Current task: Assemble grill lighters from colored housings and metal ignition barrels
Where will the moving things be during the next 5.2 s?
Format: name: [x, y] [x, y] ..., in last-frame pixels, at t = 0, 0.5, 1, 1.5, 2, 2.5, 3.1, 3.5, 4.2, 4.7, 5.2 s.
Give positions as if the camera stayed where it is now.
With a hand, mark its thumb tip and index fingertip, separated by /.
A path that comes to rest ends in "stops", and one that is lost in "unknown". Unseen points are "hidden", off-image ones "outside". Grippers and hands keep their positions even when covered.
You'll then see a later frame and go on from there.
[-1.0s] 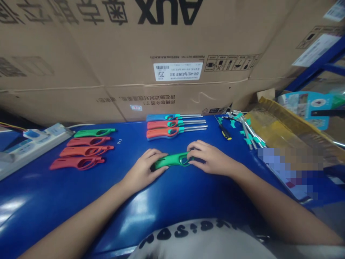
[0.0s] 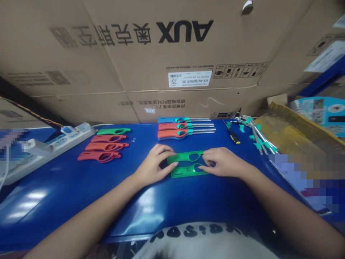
green lighter housing base half: [188, 171] [186, 169] [188, 169] [187, 169] [187, 168] [179, 165] stops
metal ignition barrel with teal tip: hidden hidden hidden [256, 130] [258, 117] [210, 144] [203, 159] [205, 164] [205, 164] [201, 167] [201, 166]
left hand: [176, 164]/[179, 156] [171, 169]/[183, 161] [172, 165]/[181, 161] [179, 174]/[186, 162] [177, 174]/[184, 168] [175, 166]/[176, 153] [176, 165]/[177, 156] [176, 164]/[178, 160] [174, 166]/[180, 163] [174, 167]/[177, 166] [174, 166]/[178, 166]
right hand: [200, 166]/[211, 166] [196, 164]/[194, 162] [215, 137]/[211, 133] [252, 132]/[256, 133] [256, 122]/[259, 122] [208, 147]/[210, 147] [202, 161]/[198, 162] [203, 168]/[198, 168] [204, 165]/[200, 166] [203, 167]/[201, 170] [206, 167]/[203, 171]

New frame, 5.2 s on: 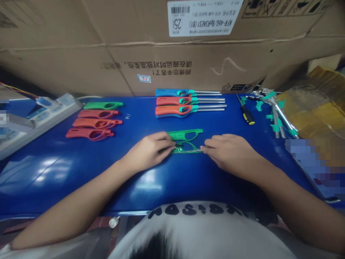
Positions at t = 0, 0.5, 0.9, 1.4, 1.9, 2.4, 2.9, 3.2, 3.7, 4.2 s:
metal ignition barrel with teal tip: [204, 149] [207, 150] [235, 150] [231, 151] [231, 150] [229, 147] [232, 145] [232, 143] [207, 147] [206, 146]
left hand: [173, 148]/[178, 148] [175, 153]/[181, 146] [175, 156]/[179, 148] [169, 155]/[177, 146] [169, 156]/[176, 146] [174, 156]/[179, 143] [177, 157]/[181, 148] [176, 156]/[182, 145] [172, 156]/[187, 148] [172, 160]/[185, 153]
right hand: [209, 150]/[206, 153] [200, 151]/[193, 143] [192, 163]/[183, 149] [187, 163]/[182, 149] [188, 164]/[179, 151] [188, 160]/[179, 149] [190, 148]/[193, 150] [192, 146]/[192, 149] [201, 149]/[200, 149] [201, 148]/[199, 149]

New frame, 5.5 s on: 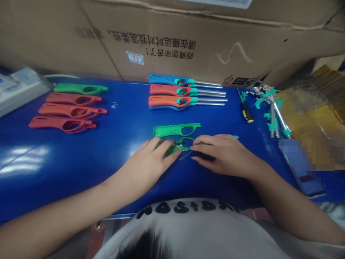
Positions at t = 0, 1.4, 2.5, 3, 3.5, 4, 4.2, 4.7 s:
metal ignition barrel with teal tip: [233, 137] [232, 143] [243, 146] [226, 147] stops
left hand: [164, 160]/[181, 151] [165, 160]/[179, 151] [160, 158]/[178, 151] [160, 156]/[182, 150] [163, 154]/[183, 150] [164, 153]/[182, 150] [168, 153]/[181, 150] [169, 153]/[180, 149]
right hand: [195, 156]/[191, 150] [187, 159]/[179, 151] [187, 158]/[175, 143] [268, 103]/[269, 95] [259, 104]/[260, 98] [269, 97]/[272, 90] [262, 97]/[269, 90] [264, 94]/[263, 91]

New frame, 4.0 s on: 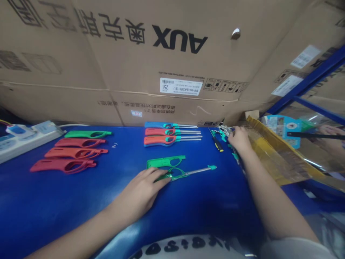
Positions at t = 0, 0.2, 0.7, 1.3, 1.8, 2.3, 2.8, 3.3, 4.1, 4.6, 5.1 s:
teal plastic trigger: hidden hidden [227, 128] [196, 148] [194, 156] [194, 155] [187, 159] [176, 175] [173, 177] [172, 179] [173, 182]
left hand: [157, 184]/[172, 180] [160, 184]/[171, 180] [161, 183]/[171, 179] [162, 183]/[171, 178] [166, 181]/[171, 172] [165, 186]/[170, 176] [163, 185]/[169, 177] [165, 185]/[169, 177] [164, 185]/[169, 178] [162, 187]/[170, 173] [172, 183]/[173, 178]
right hand: [230, 133]/[231, 128] [227, 133]/[230, 128] [226, 131]/[225, 129] [196, 149]/[193, 150] [196, 154]/[197, 154] [197, 158]/[199, 160] [192, 162]/[193, 164] [182, 177]/[184, 179] [181, 179]/[181, 182] [180, 182]/[180, 183] [179, 184]/[177, 184]

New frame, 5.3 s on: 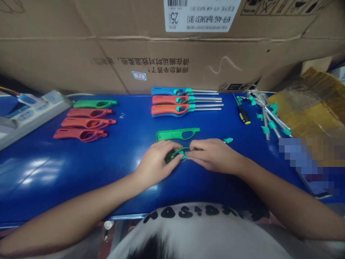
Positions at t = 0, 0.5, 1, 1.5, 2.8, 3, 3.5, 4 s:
green lighter housing base half: [175, 154] [176, 153] [174, 153] [174, 153] [177, 154] [177, 153] [180, 151] [185, 148]
metal ignition barrel with teal tip: [226, 141] [227, 141] [226, 142] [226, 141] [227, 144] [229, 145] [229, 148] [229, 148]
teal plastic trigger: [183, 155] [186, 154] [182, 153] [182, 152] [182, 151] [182, 150] [189, 149] [191, 147]
left hand: [182, 155]/[183, 152] [181, 154]/[182, 152] [180, 157]/[180, 152] [178, 155]/[178, 155] [178, 151]/[179, 153] [176, 151]/[181, 149] [181, 163]/[187, 147] [170, 157]/[188, 146]
right hand: [190, 157]/[188, 157] [189, 157]/[187, 147] [187, 154]/[179, 147] [185, 156]/[180, 147] [184, 156]/[180, 144] [185, 155]/[181, 143] [193, 153]/[187, 141] [212, 126]/[207, 122]

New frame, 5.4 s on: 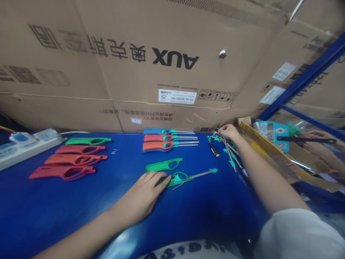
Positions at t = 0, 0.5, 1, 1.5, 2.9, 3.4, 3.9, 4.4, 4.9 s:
small metal igniter part: hidden hidden hidden [204, 134] [167, 182] [167, 179] [167, 179] [165, 182] [167, 184]
left hand: [157, 189]/[174, 179] [157, 189]/[174, 178] [155, 190]/[173, 178] [155, 190]/[172, 178] [169, 187]/[166, 185] [168, 184]/[164, 180] [168, 184]/[165, 181] [168, 186]/[166, 183] [169, 187]/[169, 184]

